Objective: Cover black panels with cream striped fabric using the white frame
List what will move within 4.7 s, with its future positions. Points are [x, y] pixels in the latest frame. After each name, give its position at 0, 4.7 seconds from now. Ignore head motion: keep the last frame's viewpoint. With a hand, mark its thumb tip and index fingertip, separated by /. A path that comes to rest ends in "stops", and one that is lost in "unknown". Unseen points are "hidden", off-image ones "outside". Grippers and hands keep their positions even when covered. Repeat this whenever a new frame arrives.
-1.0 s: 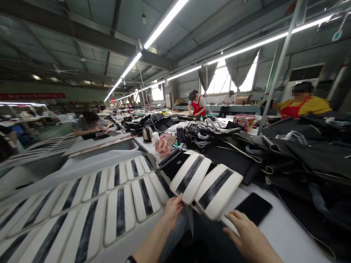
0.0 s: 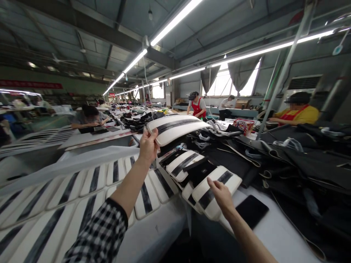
cream panel with black stripe: [177, 127] outside
left hand: [159, 129]/[156, 131] outside
right hand: [209, 179]/[207, 186] outside

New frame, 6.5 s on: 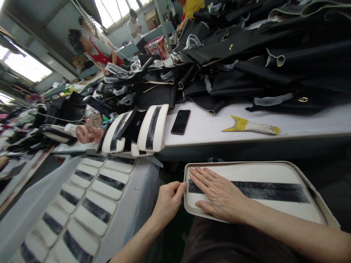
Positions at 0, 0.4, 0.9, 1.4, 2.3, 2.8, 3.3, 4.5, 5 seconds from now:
cream panel with black stripe: [252, 192] [251, 192] [251, 190] [248, 189] [244, 190] [243, 186] [238, 188] [229, 185] [227, 189]
black bag body with cream rim: [313, 188] [311, 190] [300, 180] [304, 184] [237, 163] [237, 162] [233, 162] [225, 163] [223, 163]
left hand: [186, 184]/[183, 198] [187, 184]/[182, 188] [190, 181]/[184, 182] [191, 180]/[184, 182] [266, 208]/[278, 198] [300, 222]/[302, 201] [305, 221]/[318, 204] [301, 221]/[305, 199] [301, 219]/[317, 195]
right hand: [201, 202]/[190, 176] [202, 201]/[190, 177] [200, 199]/[190, 174] [199, 201]/[192, 168] unknown

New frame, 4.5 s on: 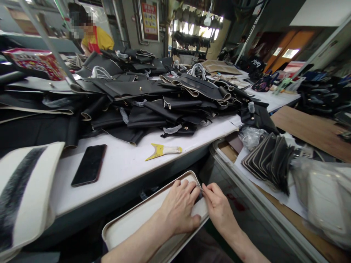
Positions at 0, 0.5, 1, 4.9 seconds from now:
cream panel with black stripe: [156, 221] [156, 227] [161, 226] [168, 207]
left hand: [201, 217]/[199, 197] [201, 216]/[203, 191] [200, 215]/[199, 189] [178, 193]/[180, 178]
right hand: [205, 192]/[198, 192] [203, 203]/[198, 198] [196, 188]/[202, 185] [158, 175]/[164, 185]

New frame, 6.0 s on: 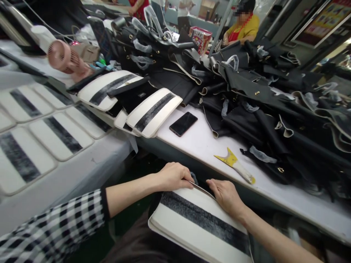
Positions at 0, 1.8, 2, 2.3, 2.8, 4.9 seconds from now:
cream panel with black stripe: [200, 219] [186, 214] [187, 212] [183, 211] [198, 216] [205, 222]
black bag body with cream rim: [200, 184] [157, 198] [158, 196] [156, 197] [158, 192] outside
left hand: [192, 187]/[196, 185] [173, 167]/[177, 183] [178, 173]/[176, 181] unknown
right hand: [207, 180]/[211, 193] [181, 175]/[184, 189] [180, 175]/[176, 184] [178, 176]/[171, 176] [183, 178]/[175, 173] unknown

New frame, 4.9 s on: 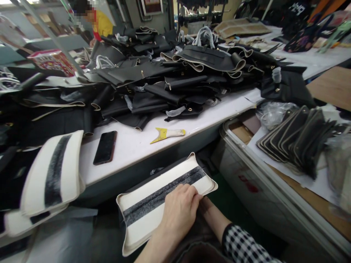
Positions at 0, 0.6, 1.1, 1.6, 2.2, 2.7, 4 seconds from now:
black bag body with cream rim: [173, 245] [189, 236] [195, 231] [193, 241] [187, 243] [179, 240] [149, 256]
left hand: [199, 195]/[196, 201] [198, 193]/[197, 198] [199, 193]/[197, 198] [196, 206]/[196, 194] [184, 203]/[184, 208] [171, 222]/[172, 224] [135, 247]/[136, 245]

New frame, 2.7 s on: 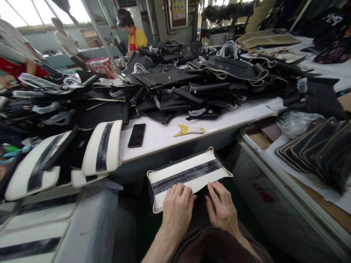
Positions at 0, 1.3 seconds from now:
black bag body with cream rim: [200, 210] [176, 216]
left hand: [193, 196]/[194, 197] [165, 208]/[165, 207]
right hand: [210, 198]/[210, 184] [186, 209]/[182, 196]

